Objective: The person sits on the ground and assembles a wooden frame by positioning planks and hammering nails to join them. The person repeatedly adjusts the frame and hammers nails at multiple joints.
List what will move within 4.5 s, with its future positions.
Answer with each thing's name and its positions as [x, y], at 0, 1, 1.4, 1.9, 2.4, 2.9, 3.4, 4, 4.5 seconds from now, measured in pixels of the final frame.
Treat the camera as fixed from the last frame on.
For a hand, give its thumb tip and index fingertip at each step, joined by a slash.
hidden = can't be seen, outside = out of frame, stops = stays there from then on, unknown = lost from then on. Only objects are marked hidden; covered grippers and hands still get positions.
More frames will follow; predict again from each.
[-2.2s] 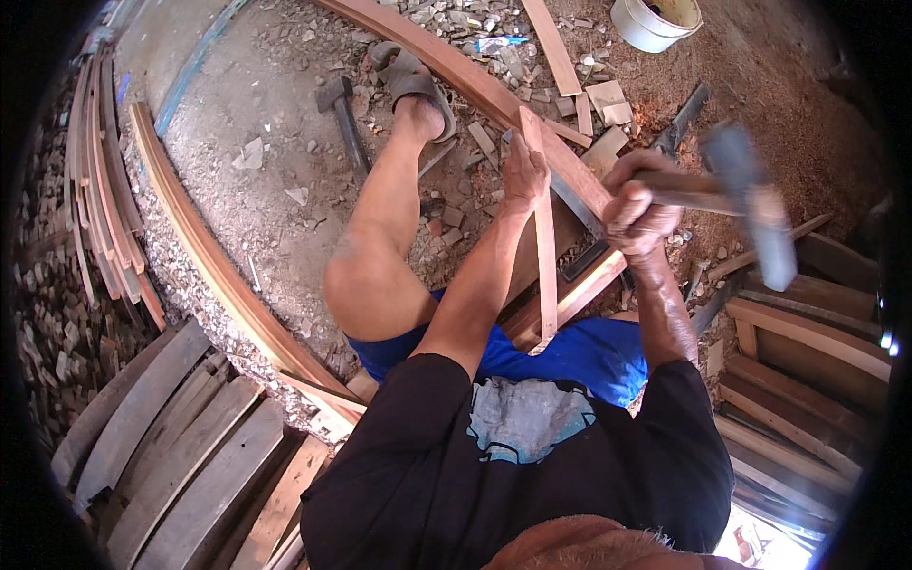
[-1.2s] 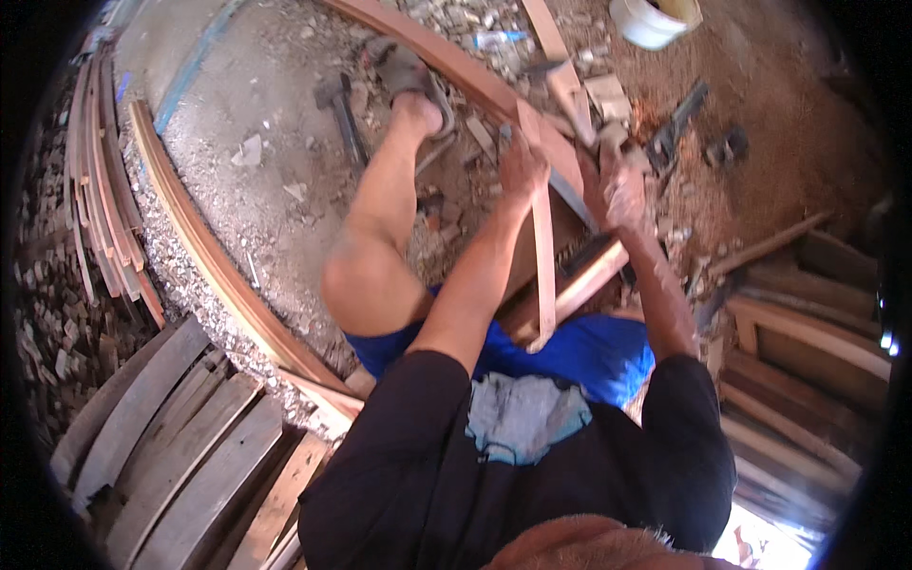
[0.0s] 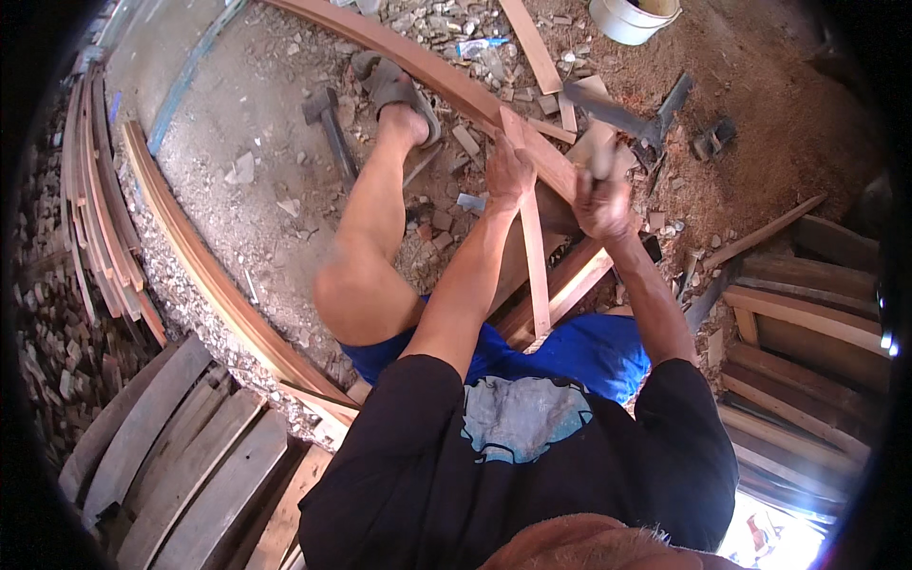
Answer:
wooden-handled hammer: [604, 140] [662, 208] stops
wooden frame with diagonal brace: [514, 135] [508, 176] [508, 172] [506, 176] [506, 175] [507, 175] [510, 177] [505, 179] [513, 177]
metal try square with dark handle: [553, 205] [554, 211] [500, 174] [537, 195] [554, 202] [556, 202] stops
left hand: [518, 150]/[496, 131] [489, 180]/[490, 187] [474, 173]/[460, 172] [514, 242]/[514, 236] [557, 264]/[551, 261] [558, 261]/[552, 261] [566, 269]/[551, 262] [577, 269]/[559, 262] [580, 270]/[574, 269]
right hand: [575, 169]/[592, 157] [612, 189]/[620, 187] [615, 189]/[619, 190] [628, 190]/[631, 192] stops

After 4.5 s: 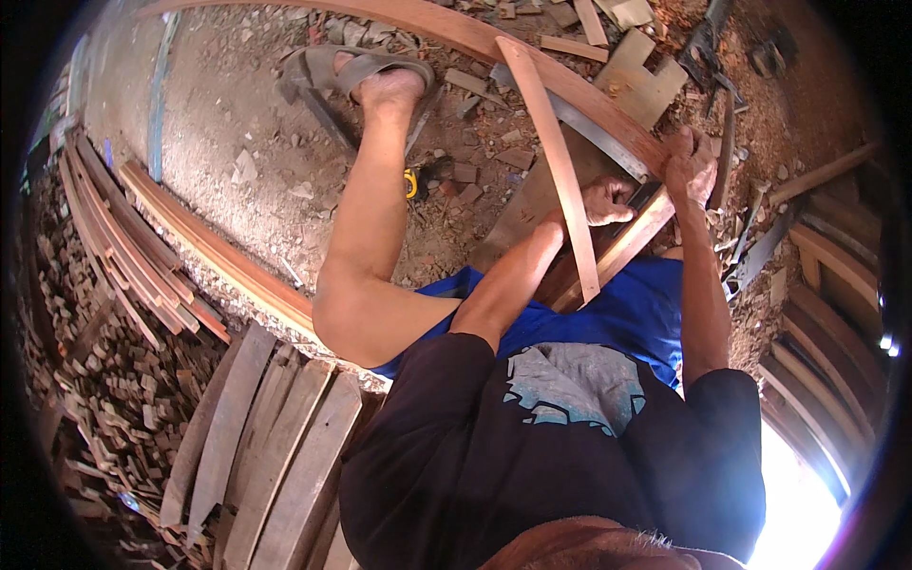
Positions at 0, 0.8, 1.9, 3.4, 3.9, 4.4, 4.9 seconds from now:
wooden frame with diagonal brace: [543, 114] [553, 115] [539, 125] [559, 129] [540, 116] [554, 127] [546, 124]
metal try square with dark handle: [606, 142] [609, 148] [540, 135] stops
left hand: [634, 217]/[627, 215] [637, 217]/[628, 212] [540, 121]/[544, 137] [624, 170]/[615, 152] [593, 169]/[589, 156] [610, 176]/[613, 163] [657, 199]/[657, 199]
right hand: [685, 126]/[688, 129] [687, 135]/[693, 135] [696, 179]/[726, 173] [709, 191]/[704, 187] [679, 188]/[681, 179] [707, 196]/[708, 189] [699, 179]/[693, 164]

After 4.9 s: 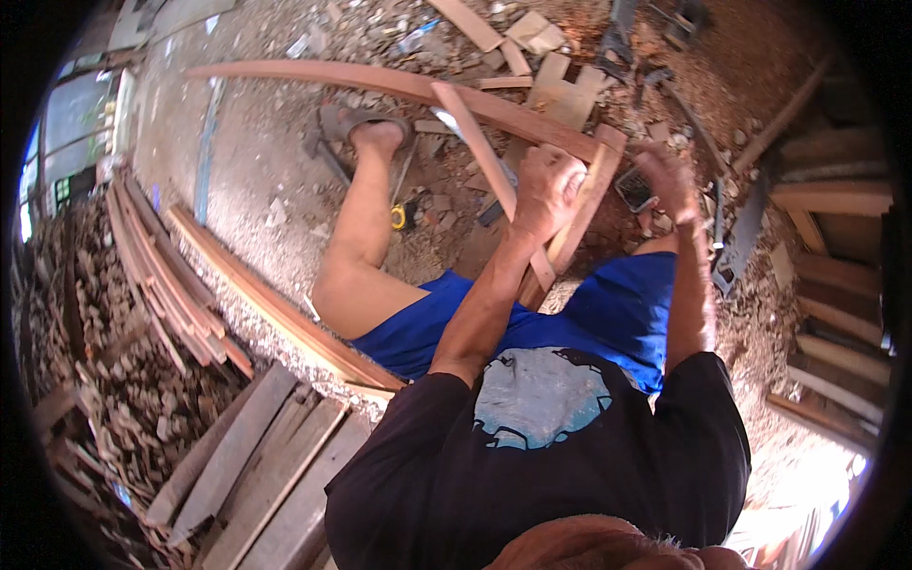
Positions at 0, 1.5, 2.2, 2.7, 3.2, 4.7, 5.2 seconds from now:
wooden-handled hammer: [693, 121] [458, 101] [470, 91] [464, 104] [456, 90] [481, 86] [470, 84]
left hand: [583, 174]/[579, 172] [462, 105]/[460, 105] [451, 100]/[446, 95] [466, 92]/[458, 87] [468, 93]/[460, 93] [452, 95]/[451, 93] [457, 94]/[456, 91]
right hand: [637, 158]/[633, 149] [519, 138]/[503, 95] [526, 147]/[524, 104] [529, 146]/[515, 104] [524, 139]/[502, 99] [531, 146]/[539, 101] [525, 144]/[527, 100]

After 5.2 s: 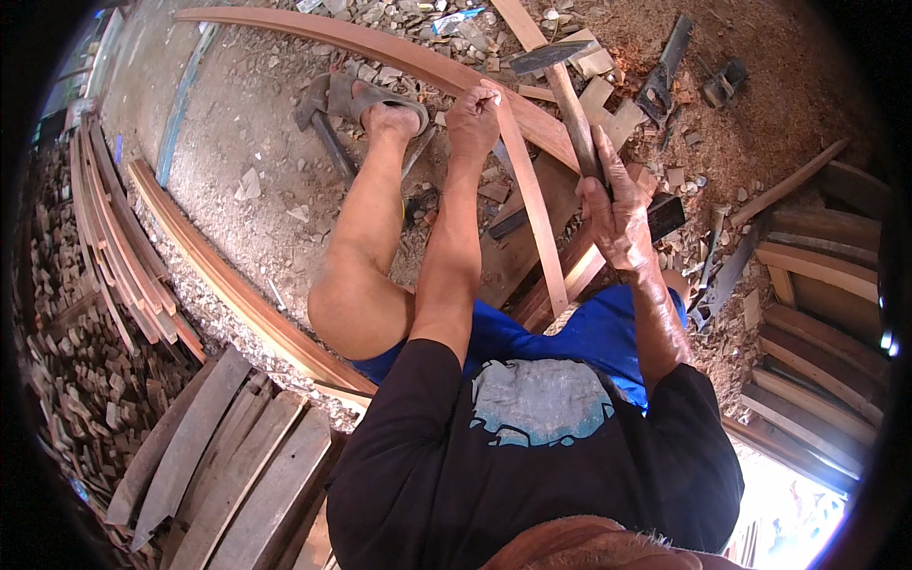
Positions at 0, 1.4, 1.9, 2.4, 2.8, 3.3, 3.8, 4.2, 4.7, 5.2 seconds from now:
wooden-handled hammer: [573, 114] [543, 116] [557, 83] [595, 124] [556, 114] [542, 98] [660, 136] [646, 152] [597, 110] [715, 222]
wooden frame with diagonal brace: [516, 148] [520, 132] [508, 134] [507, 131] [515, 128] [507, 130] [507, 131] [512, 130] [518, 133] [520, 152]
left hand: [494, 97]/[493, 93] [536, 145]/[536, 154] [521, 138]/[523, 145] [524, 140]/[524, 146] [528, 140]/[527, 149] [518, 140]/[521, 151] [520, 142]/[519, 150] [524, 139]/[523, 148] [531, 144]/[528, 155] [539, 188]/[537, 192]
right hand: [586, 180]/[595, 134] [574, 158]/[577, 114] [565, 146]/[576, 131] [571, 151]/[575, 153] [576, 159]/[593, 150] [564, 143]/[580, 133] [572, 152]/[578, 148] [570, 149]/[579, 138] [607, 163]/[620, 152] [697, 252]/[710, 239]

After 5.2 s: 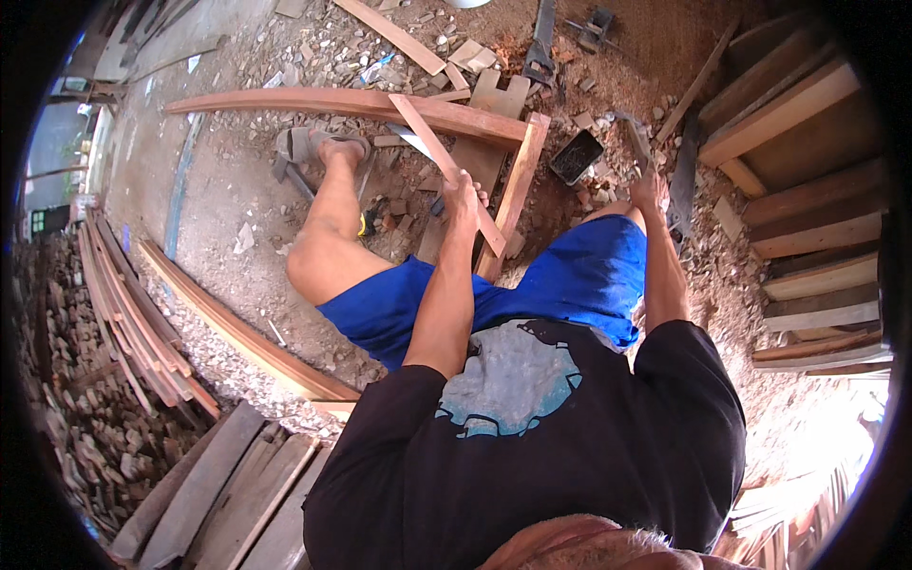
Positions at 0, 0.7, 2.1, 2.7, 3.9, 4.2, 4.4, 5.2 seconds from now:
wooden-handled hammer: [638, 145] [625, 157] stops
small metal nail: hidden hidden hidden [543, 256] [491, 243] [492, 240] [493, 242] [488, 251]
left hand: [462, 172]/[465, 178] [464, 195]/[453, 208] [475, 246]/[460, 241] [539, 266]/[537, 255] [498, 245]/[492, 238] [500, 242]/[492, 236] [501, 242]/[493, 236] [484, 257]/[486, 246]
right hand: [637, 181]/[646, 167] [586, 176]/[584, 169] [583, 157]/[577, 153] [552, 252]/[551, 241] [578, 187]/[574, 174] [574, 176]/[572, 172] [581, 168]/[583, 165] [615, 183]/[629, 160]

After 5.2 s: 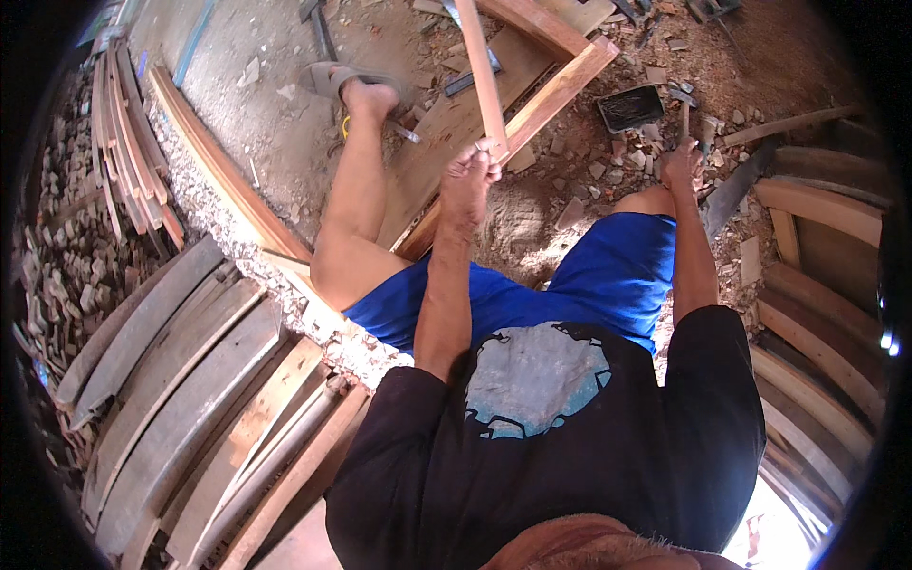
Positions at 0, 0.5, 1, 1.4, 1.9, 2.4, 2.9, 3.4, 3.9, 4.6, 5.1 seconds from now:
wooden-handled hammer: [685, 131] [701, 130] [547, 149] [537, 159] [533, 155] [543, 138] [529, 147] [530, 148] [540, 137] [546, 144] [515, 159]
left hand: [487, 152]/[494, 142] [491, 156]/[490, 152] [493, 150]/[492, 146] [497, 149]/[494, 146] [493, 144]/[490, 142] [493, 137]/[490, 135] [507, 133]/[499, 134] [507, 134]/[498, 133] [491, 135]/[490, 130] [497, 143]/[496, 139] [496, 146]/[494, 143]
right hand: [664, 155]/[691, 143] [688, 149]/[705, 129] [580, 191]/[573, 140] [563, 200]/[560, 152] [574, 198]/[560, 151] [565, 180]/[568, 128] [564, 192]/[557, 143] [571, 192]/[559, 144] [572, 183]/[571, 129] [574, 189]/[575, 138] [561, 193]/[542, 145]

